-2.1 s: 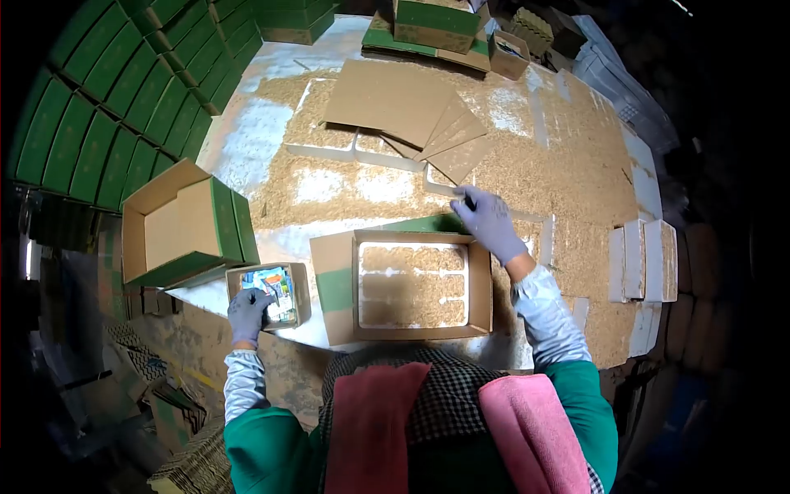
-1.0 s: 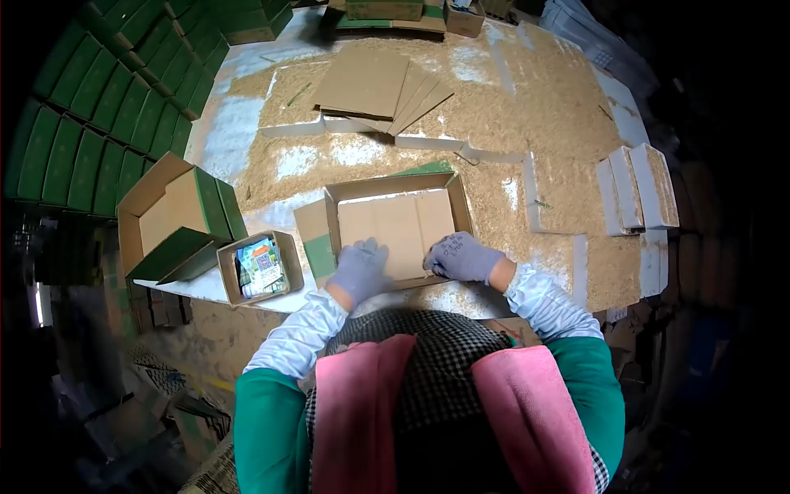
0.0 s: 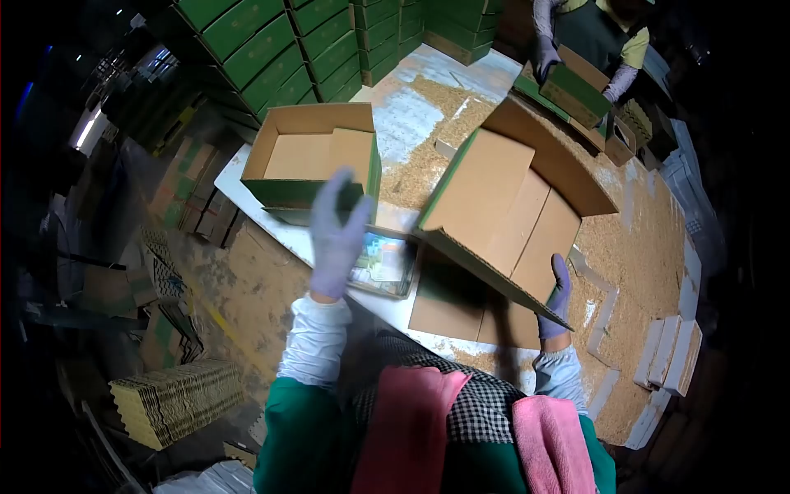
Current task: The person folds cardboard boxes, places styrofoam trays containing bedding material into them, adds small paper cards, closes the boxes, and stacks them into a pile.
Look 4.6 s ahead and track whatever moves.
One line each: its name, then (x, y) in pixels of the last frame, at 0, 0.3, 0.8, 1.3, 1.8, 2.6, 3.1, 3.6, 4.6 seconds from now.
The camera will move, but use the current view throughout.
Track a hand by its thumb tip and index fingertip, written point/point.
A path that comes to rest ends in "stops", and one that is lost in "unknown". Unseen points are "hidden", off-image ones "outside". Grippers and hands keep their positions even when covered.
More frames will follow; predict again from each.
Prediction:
green and brown cardboard box: (512, 210) (342, 123) (308, 137) stops
green and brown cardboard box: (469, 306) (469, 306) (469, 306) (545, 308) (598, 337) (597, 332) (534, 306) (548, 307) (547, 272)
styrofoam tray of bedding: (623, 331) (623, 331) (623, 331) (623, 331) (623, 331) (623, 331) (623, 331) (609, 330) (532, 308)
brown cardboard sheet: (521, 222) (333, 125) (304, 134) stops
left hand: (368, 202)/(345, 173) (278, 204)/(267, 184) (330, 253)/(323, 233) (449, 331)/(445, 302) (531, 341)/(557, 302) (506, 298)/(509, 262) (466, 277)/(461, 245) (481, 277)/(480, 246) (503, 263)/(497, 244)
right hand: (556, 256)/(542, 245) (399, 143)/(401, 123) (481, 254)/(501, 231) (541, 359)/(573, 337) (569, 314)/(610, 298) (578, 351)/(576, 333) (593, 326)/(591, 318) (605, 357)/(608, 357) (572, 314)/(578, 303)

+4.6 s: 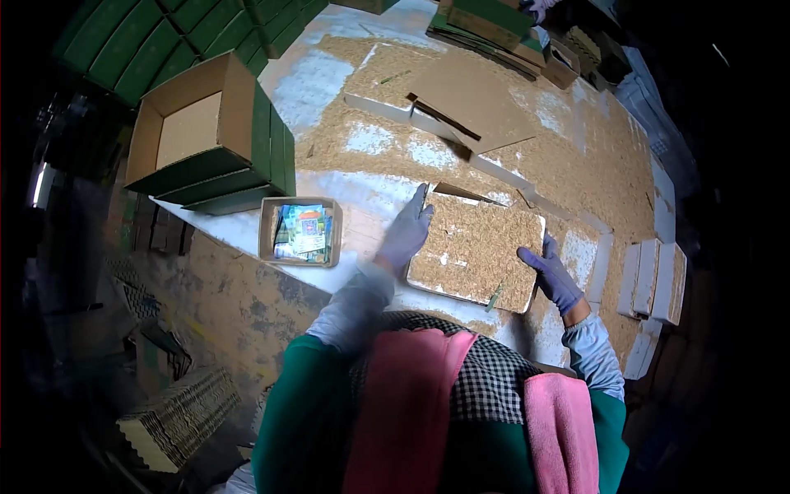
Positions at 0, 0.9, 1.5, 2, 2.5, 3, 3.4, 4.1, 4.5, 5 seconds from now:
green and brown cardboard box: (463, 204) (463, 204) (463, 204) (496, 257) (480, 252) (442, 186) (236, 66) (168, 108) (168, 108) hidden
brown cardboard sheet: (469, 101) (458, 93) (564, 147) (476, 252) (470, 252) (457, 188) hidden hidden hidden hidden
small colorful paper card: (306, 231) (306, 228) (340, 203) hidden hidden hidden hidden hidden hidden hidden
left hand: (428, 208)/(420, 188) (302, 232)/(288, 223) (340, 226)/(333, 217) (470, 275)/(475, 252) (450, 266)/(423, 234) (322, 233)/(304, 192) (166, 186)/(159, 168) (142, 412)/(131, 404) (119, 375)/(114, 364) (127, 306)/(130, 296)
right hand: (522, 252)/(530, 239) (452, 128)/(465, 107) (573, 215)/(575, 206) (506, 259)/(502, 257) (492, 275)/(498, 244) (505, 219)/(488, 202) (293, 78)/(298, 61) (154, 323)/(162, 319) (227, 332)/(233, 319) (282, 237)/(289, 235)

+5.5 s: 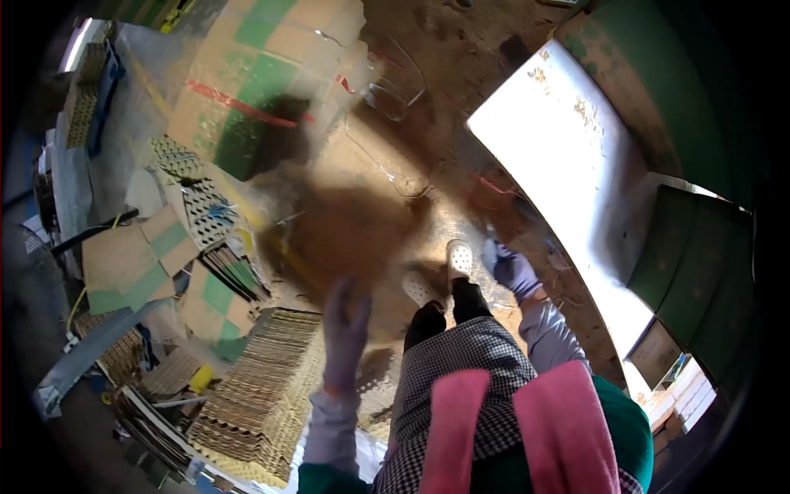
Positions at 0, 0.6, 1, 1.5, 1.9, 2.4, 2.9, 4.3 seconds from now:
green and brown cardboard box: (259, 80) (259, 80) (259, 80) (259, 80) (259, 80) (259, 80) (259, 80) (274, 90)
small knife: (490, 241) (422, 133) (374, 72) (353, 153) (328, 189) (302, 229) (511, 245) hidden
left hand: (365, 301)/(351, 281) (245, 88)/(227, 69) (241, 80)/(227, 62) (237, 83)/(220, 68) (218, 94)/(216, 69) (218, 116)/(205, 77) (251, 111)/(243, 73) (183, 151)/(209, 148)
right hand: (500, 244)/(492, 240) (316, 110)/(321, 107) (374, 88)/(367, 98) (363, 129)/(363, 126) (336, 159)/(339, 159) (333, 148)/(336, 148) (507, 251)/(507, 251) outside/(348, 7)

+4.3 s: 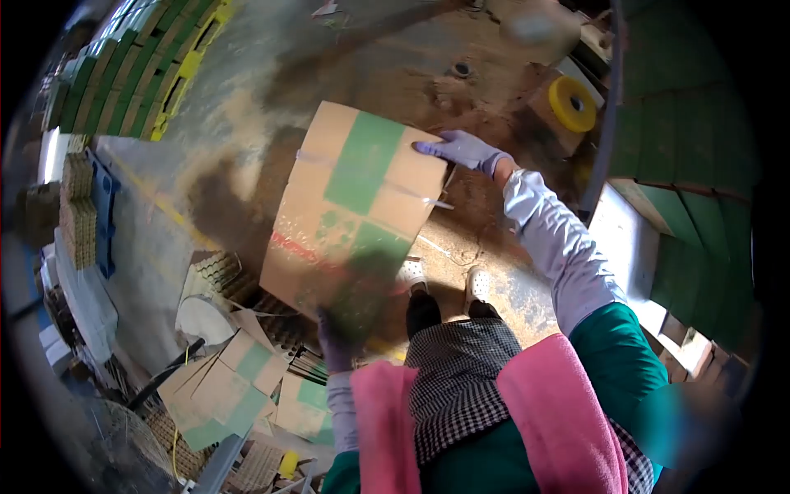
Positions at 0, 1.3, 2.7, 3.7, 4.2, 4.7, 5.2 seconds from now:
green and brown cardboard box: (354, 216) (673, 417) (709, 333) (732, 346) (734, 333) (729, 331) (721, 321)
bundle of flattened cardboard boxes: (357, 222) (647, 410) (694, 326) (684, 343) stops
left hand: (317, 308)/(334, 295) (673, 400)/(677, 396) (696, 356)/(704, 339) (726, 340)/(730, 332) (735, 330)/(740, 311) (733, 296)/(731, 282) (692, 233)/(692, 227)
right hand: (419, 144)/(434, 145) (613, 458)/(617, 451) (694, 363)/(704, 352) (731, 364)/(736, 356) (733, 353)/(733, 340) (730, 332)/(736, 322) (727, 329)/(726, 322)

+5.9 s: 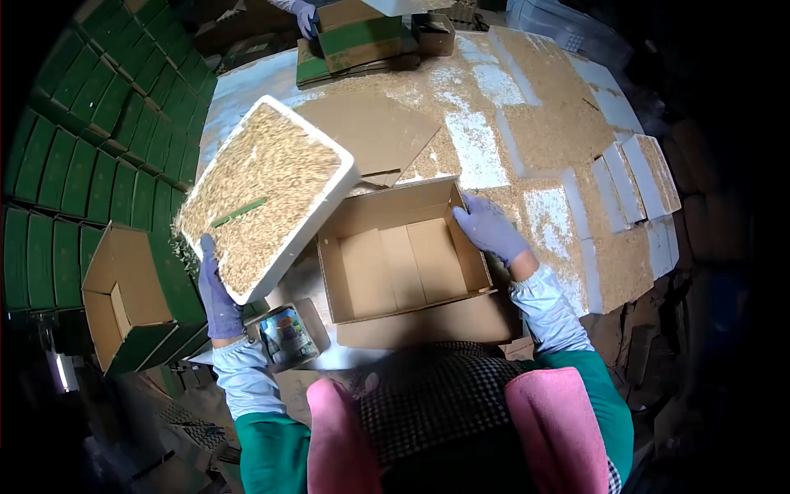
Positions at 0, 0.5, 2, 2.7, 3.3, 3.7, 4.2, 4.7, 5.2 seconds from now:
green and brown cardboard box: (405, 253) (393, 253) (393, 253) (393, 253) (393, 253) (393, 253) (370, 264) (88, 275) (99, 300)
styrofoam tray of bedding: (265, 200) (432, 239) (393, 258) (393, 258) hidden hidden hidden hidden hidden
brown cardboard sheet: (358, 133) (358, 133) (348, 140) (427, 133) (388, 264) (401, 270) (225, 269) (77, 259) hidden
small colorful paper card: (286, 333) hidden (277, 336) (269, 335) hidden hidden hidden hidden hidden
left hand: (208, 239)/(230, 230) (362, 238)/(372, 236) (298, 337)/(284, 338) (263, 329)/(254, 326) (312, 325)/(311, 307) (320, 284)/(308, 256) (346, 280)/(330, 251) (121, 354)/(117, 342) (257, 369)/(224, 341)
right hand: (457, 215)/(461, 197) (474, 220)/(469, 200) (378, 126)/(380, 117) (492, 200)/(497, 171) (452, 248)/(450, 258) (506, 221)/(499, 194) (427, 256)/(431, 220) (118, 253)/(130, 223) (366, 286)/(380, 231)

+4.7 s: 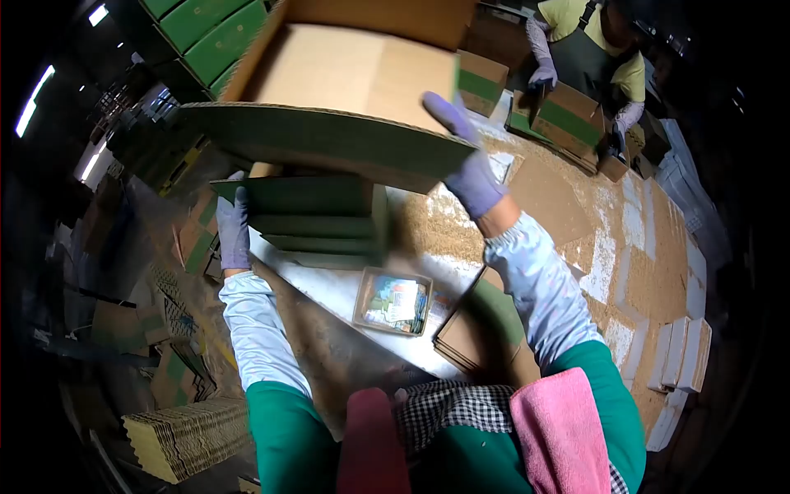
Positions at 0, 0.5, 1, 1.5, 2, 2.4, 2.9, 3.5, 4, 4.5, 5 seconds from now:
green and brown cardboard box: (346, 93) (297, 124) stops
green and brown cardboard box: (491, 327) (491, 327) (568, 344) (614, 339) (597, 344) (584, 351) (568, 329) (524, 332) (520, 335) (533, 308) (555, 329)
styrofoam tray of bedding: hidden (572, 253) (572, 253) (572, 253) (572, 253) (572, 253) (568, 251) (564, 248) (615, 275) (601, 341) (556, 336)
left hand: (243, 188)/(236, 177) (412, 307)/(407, 262) (489, 354)/(491, 308) (533, 312)/(525, 275) (573, 337)/(602, 299) (575, 328)/(584, 314) (502, 298)/(494, 276) (493, 310)/(485, 273) (491, 311)/(486, 273) (545, 284)/(538, 261) (498, 292)/(498, 272)
right hand: (421, 114)/(414, 106) (537, 300)/(556, 271) (567, 406)/(608, 383) (634, 378)/(650, 345) (601, 331)/(630, 302) (607, 366)/(621, 343) (535, 360)/(549, 313) (573, 277)/(574, 262) (632, 308)/(632, 297) (659, 330)/(653, 325) (600, 324)/(592, 311)

